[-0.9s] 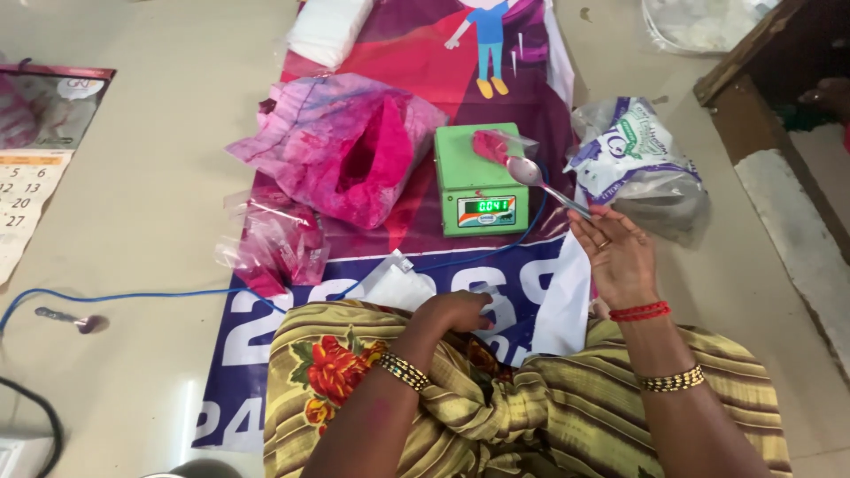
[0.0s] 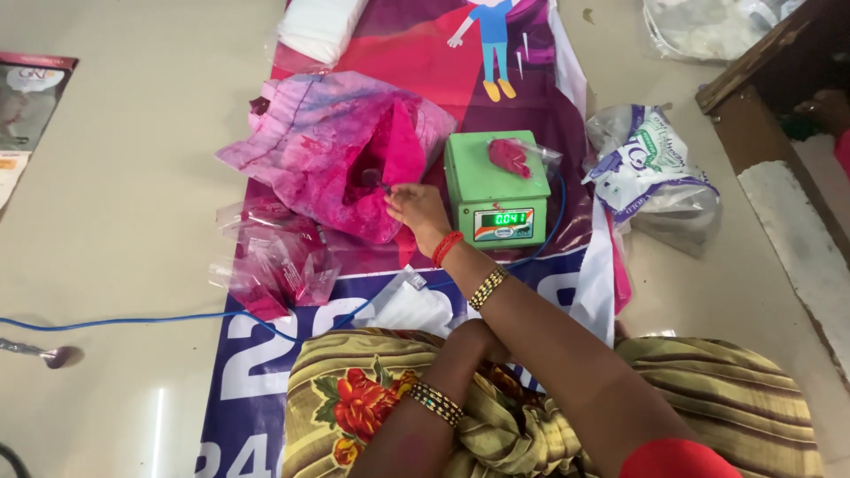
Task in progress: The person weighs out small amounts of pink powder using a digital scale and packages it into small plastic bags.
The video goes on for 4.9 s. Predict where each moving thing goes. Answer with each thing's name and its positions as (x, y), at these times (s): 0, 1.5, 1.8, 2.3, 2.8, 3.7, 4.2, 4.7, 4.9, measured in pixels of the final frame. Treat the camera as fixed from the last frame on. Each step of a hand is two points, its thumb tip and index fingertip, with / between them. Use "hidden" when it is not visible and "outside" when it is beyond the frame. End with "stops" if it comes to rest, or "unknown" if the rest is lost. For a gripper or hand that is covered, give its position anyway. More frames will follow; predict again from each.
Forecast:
metal spoon: (384, 186) (388, 172) (381, 165) (568, 197) (581, 187) (557, 181) stops
left hand: (522, 364)/(520, 341) (516, 364)/(517, 336) (521, 366)/(526, 337) (520, 373)/(519, 340) (507, 373)/(502, 340) stops
right hand: (393, 195)/(389, 191) (399, 175)/(398, 172) (402, 178)/(395, 166) (626, 216)/(618, 206) (622, 197)/(615, 187) (599, 187)/(594, 182) (596, 188)/(589, 180) (593, 191)/(588, 191) (599, 193)/(595, 193)

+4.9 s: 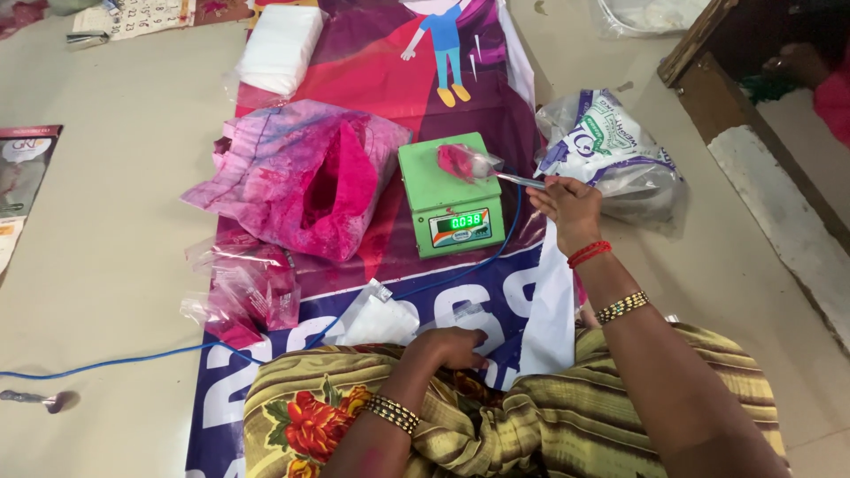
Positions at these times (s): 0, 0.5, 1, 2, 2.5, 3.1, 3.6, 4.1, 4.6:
left hand: (486, 366)/(484, 338) (486, 365)/(484, 335) (487, 362)/(484, 332) (487, 360)/(484, 330) (488, 324)/(485, 299) (476, 197)/(450, 167) (479, 198)/(454, 168) (455, 200)/(434, 173) (439, 249)/(420, 221)

